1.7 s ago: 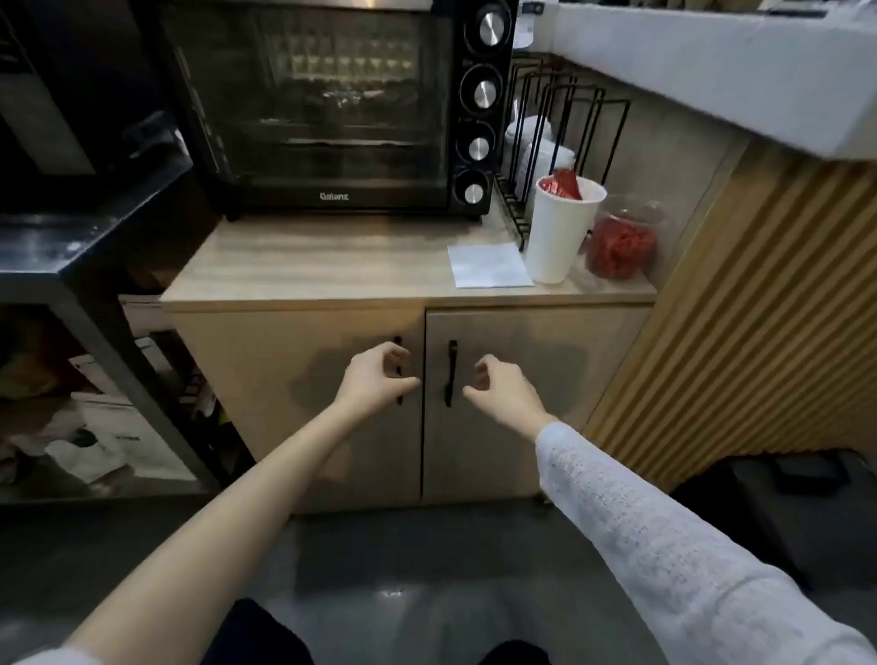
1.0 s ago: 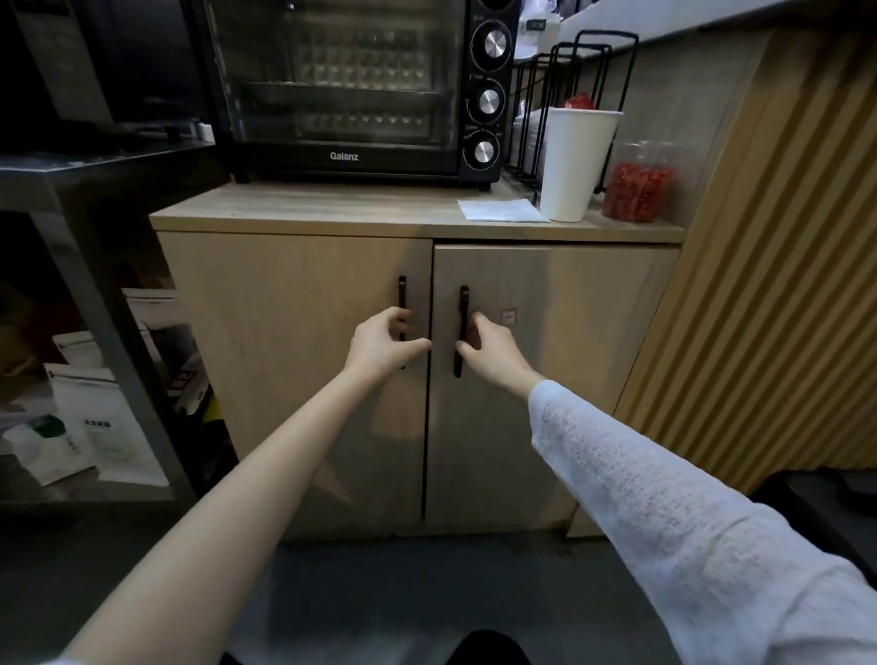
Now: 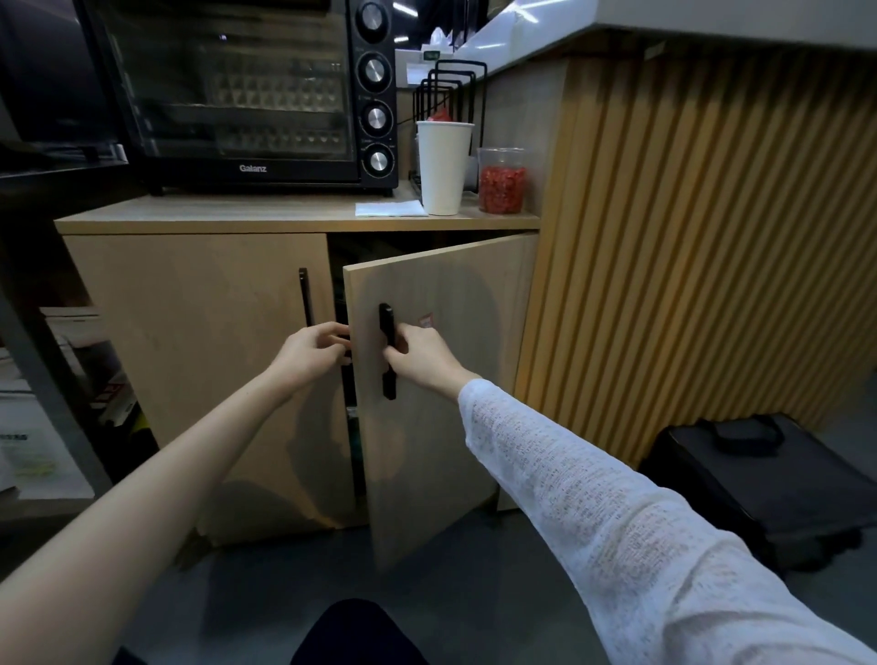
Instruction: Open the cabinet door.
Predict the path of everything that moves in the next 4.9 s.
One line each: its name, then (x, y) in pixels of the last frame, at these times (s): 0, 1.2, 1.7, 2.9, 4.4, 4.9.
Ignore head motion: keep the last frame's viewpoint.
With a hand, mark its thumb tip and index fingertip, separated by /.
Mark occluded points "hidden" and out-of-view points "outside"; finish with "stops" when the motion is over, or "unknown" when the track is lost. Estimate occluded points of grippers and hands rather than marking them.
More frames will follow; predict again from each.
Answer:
right wooden cabinet door: (438, 395) (558, 424) (571, 422) (536, 354) stops
left wooden cabinet door: (230, 381) (230, 381) (230, 381) (230, 381) (239, 378) (227, 407)
left hand: (341, 346)/(356, 331) (604, 377)/(576, 307) (618, 373)/(585, 309) (460, 276)/(449, 245) (303, 312)/(296, 318) (272, 341)/(262, 347)
right hand: (388, 346)/(393, 353) (636, 381)/(625, 399) (649, 384)/(626, 380) (496, 250)/(490, 244) (318, 297)/(317, 274) (290, 329)/(288, 298)

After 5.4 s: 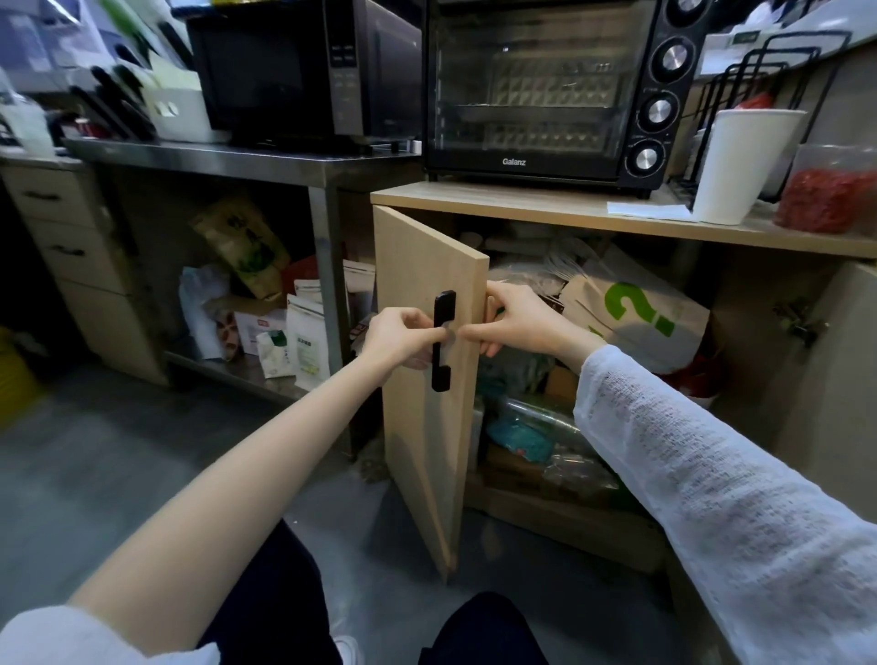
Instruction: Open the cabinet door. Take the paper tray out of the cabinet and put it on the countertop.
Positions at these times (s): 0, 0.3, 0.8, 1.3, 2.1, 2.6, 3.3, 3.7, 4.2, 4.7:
left wooden cabinet door: (425, 384) (404, 399) (357, 399) (323, 387) (323, 382) (307, 335) stops
left hand: (444, 332)/(434, 333) (396, 336)/(385, 341) (309, 342)/(307, 334) (219, 328)/(231, 334) (272, 397)/(244, 392) (358, 410)/(356, 374) (458, 373)/(451, 347) (461, 360)/(454, 346) (452, 376)/(430, 341) (455, 377)/(427, 355)
right hand: (457, 331)/(455, 293) (403, 341)/(403, 300) (300, 344)/(317, 326) (270, 351)/(250, 326) (291, 363)/(281, 335) (369, 373)/(368, 349) (479, 373)/(489, 354) (487, 374)/(495, 366) (474, 376)/(479, 375) (454, 369)/(458, 376)

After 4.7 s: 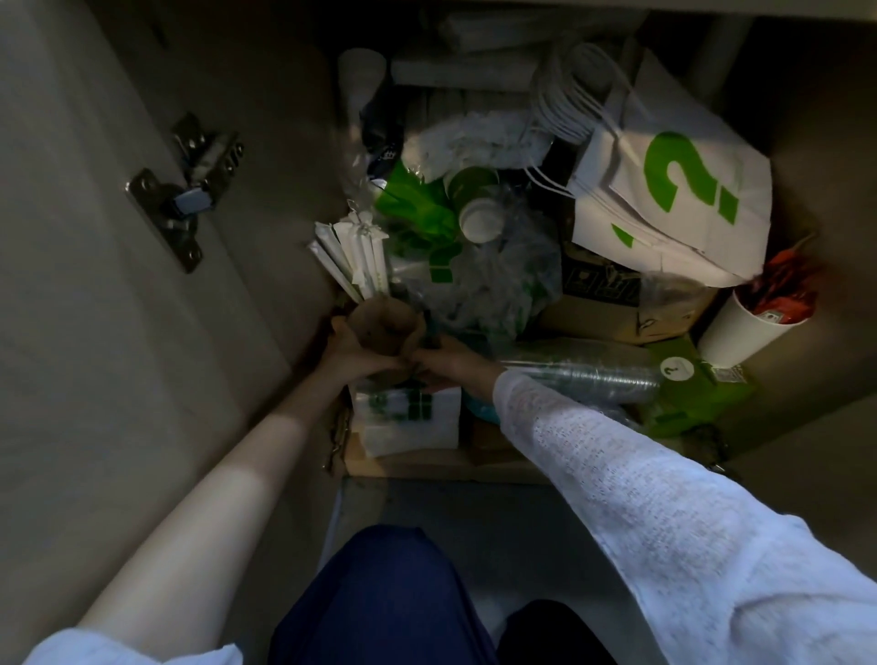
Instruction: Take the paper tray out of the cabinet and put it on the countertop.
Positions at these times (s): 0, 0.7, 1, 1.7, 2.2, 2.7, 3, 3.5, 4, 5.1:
stack of brown single-cup paper trays: (385, 333) (397, 337) (408, 338) (448, 342) (518, 336) (519, 338) (521, 363) (513, 400) (495, 390) hidden
left hand: (412, 363)/(346, 319) (417, 371)/(349, 316) (435, 370)/(346, 315) (439, 334)/(391, 313) (470, 350)/(445, 318) (470, 358)/(457, 309) (470, 385)/(450, 333) (461, 421)/(452, 377) (447, 411)/(438, 380) unknown
right hand: (406, 352)/(411, 350) (414, 356)/(418, 350) (428, 361)/(427, 354) (485, 365)/(485, 350) (568, 369)/(585, 334) (573, 392)/(596, 326) (573, 424)/(596, 325) (566, 448)/(582, 376) (533, 415)/(550, 364) unknown

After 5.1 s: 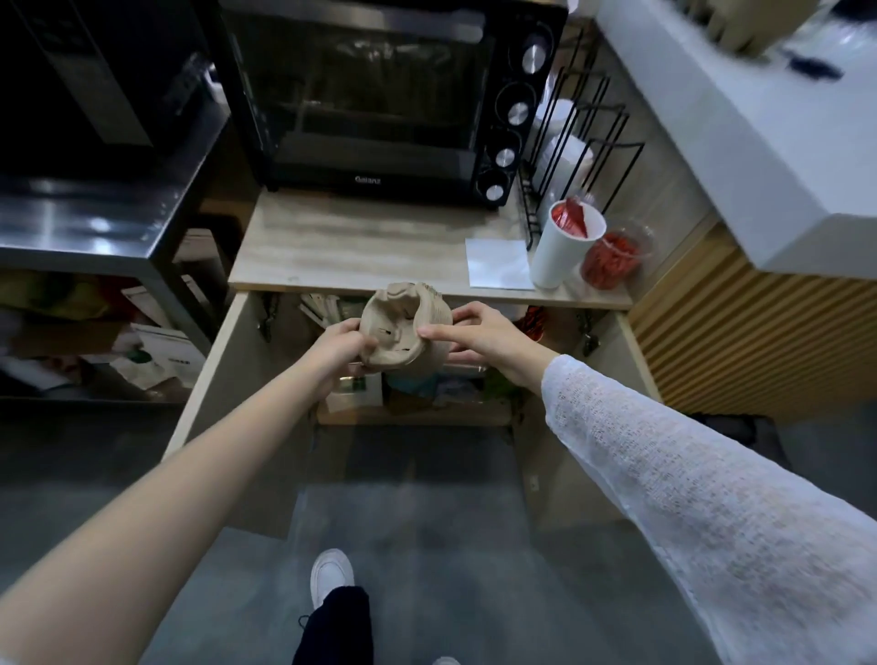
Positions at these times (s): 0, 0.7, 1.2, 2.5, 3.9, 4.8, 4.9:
stack of brown single-cup paper trays: (406, 329) (485, 81) outside outside outside outside outside
left hand: (375, 342)/(378, 322) (415, 106)/(428, 102) outside outside outside outside outside
right hand: (421, 329)/(444, 316) (551, 35)/(553, 84) outside outside outside outside outside

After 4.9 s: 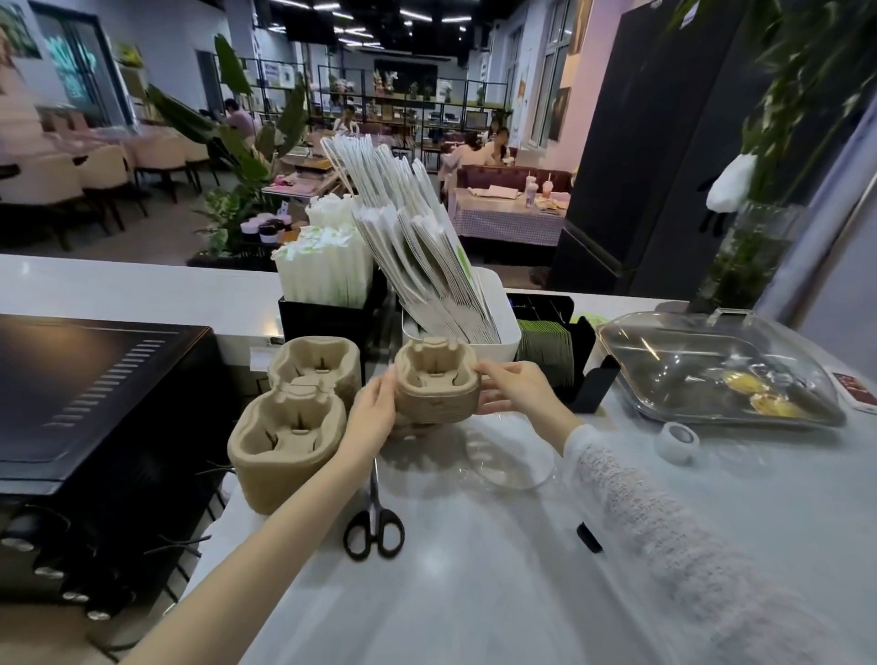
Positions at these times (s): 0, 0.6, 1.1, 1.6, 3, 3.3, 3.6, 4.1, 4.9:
stack of brown single-cup paper trays: (437, 380) (438, 375) (453, 371) (485, 375) (488, 395) (480, 390) (477, 375) (455, 368) (411, 384)
small brown paper tray: (411, 426) (407, 412) (399, 377) (436, 378) (445, 390) (437, 380) hidden hidden hidden
left hand: (391, 366)/(406, 376) (389, 422)/(371, 390) (399, 386)/(390, 358) (441, 385)/(423, 348) (457, 432)/(449, 369) (456, 420)/(452, 357) (461, 386)/(454, 337) (450, 329)/(438, 321) (394, 362)/(387, 347)
right hand: (472, 369)/(471, 384) (475, 365)/(470, 380) (496, 370)/(484, 383) (518, 382)/(491, 389) (492, 381)/(495, 353) (492, 382)/(490, 348) (490, 382)/(478, 363) (465, 374)/(448, 379) (428, 374)/(421, 385)

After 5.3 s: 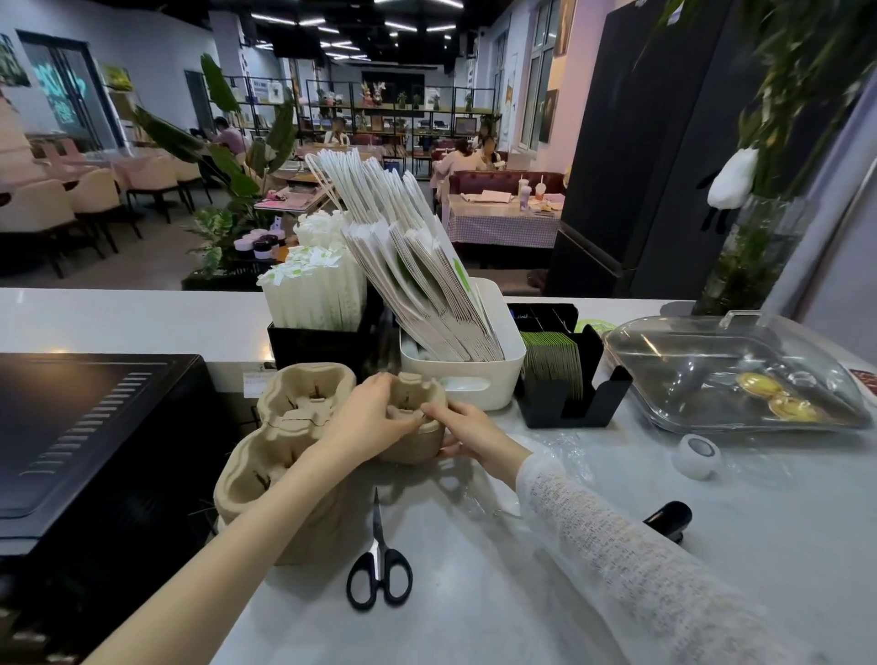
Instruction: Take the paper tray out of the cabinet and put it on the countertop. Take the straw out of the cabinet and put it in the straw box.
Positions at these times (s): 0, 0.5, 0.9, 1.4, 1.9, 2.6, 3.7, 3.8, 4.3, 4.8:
left hand: (421, 408)/(399, 375) (431, 413)/(395, 382) (425, 416)/(397, 382) (437, 406)/(421, 371) (453, 497)/(449, 430) outside unknown
right hand: (422, 403)/(419, 410) (418, 402)/(422, 407) (419, 397)/(421, 407) (451, 397)/(467, 385) (502, 460)/(503, 442) outside unknown

